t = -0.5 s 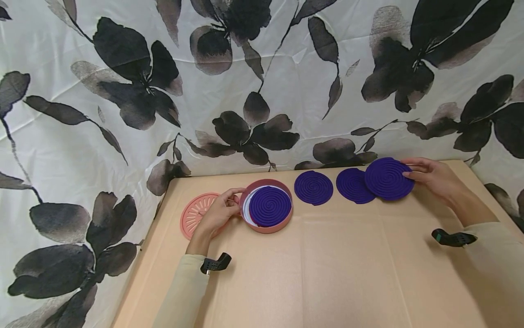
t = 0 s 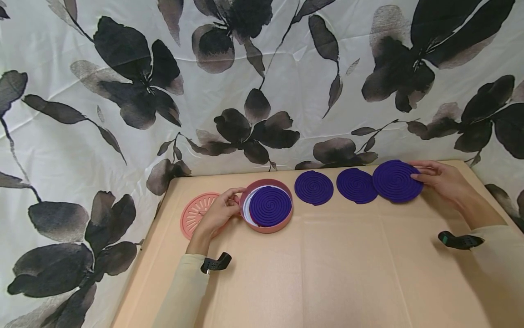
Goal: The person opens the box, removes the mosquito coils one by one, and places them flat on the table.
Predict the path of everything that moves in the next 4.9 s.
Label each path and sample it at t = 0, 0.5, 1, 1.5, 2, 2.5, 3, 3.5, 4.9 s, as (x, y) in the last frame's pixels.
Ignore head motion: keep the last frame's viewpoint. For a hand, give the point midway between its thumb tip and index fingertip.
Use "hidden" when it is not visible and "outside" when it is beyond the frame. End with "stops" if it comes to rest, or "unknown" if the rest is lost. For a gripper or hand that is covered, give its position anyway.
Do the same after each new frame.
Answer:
right hand: (411, 169) (420, 172) (419, 171) (418, 168) (419, 168) (421, 168) (424, 173) (418, 170) (358, 167)

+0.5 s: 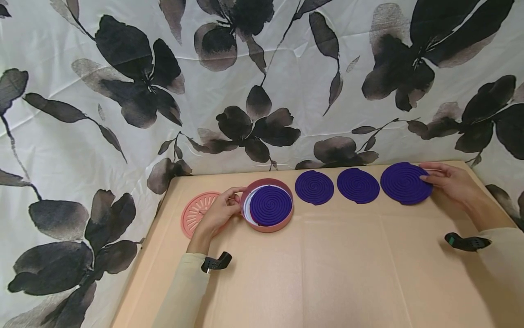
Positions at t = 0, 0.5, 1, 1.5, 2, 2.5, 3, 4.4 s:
right hand: (421, 171) (419, 170) (419, 167) (420, 167) (422, 167) (425, 172) (418, 169) (358, 166)

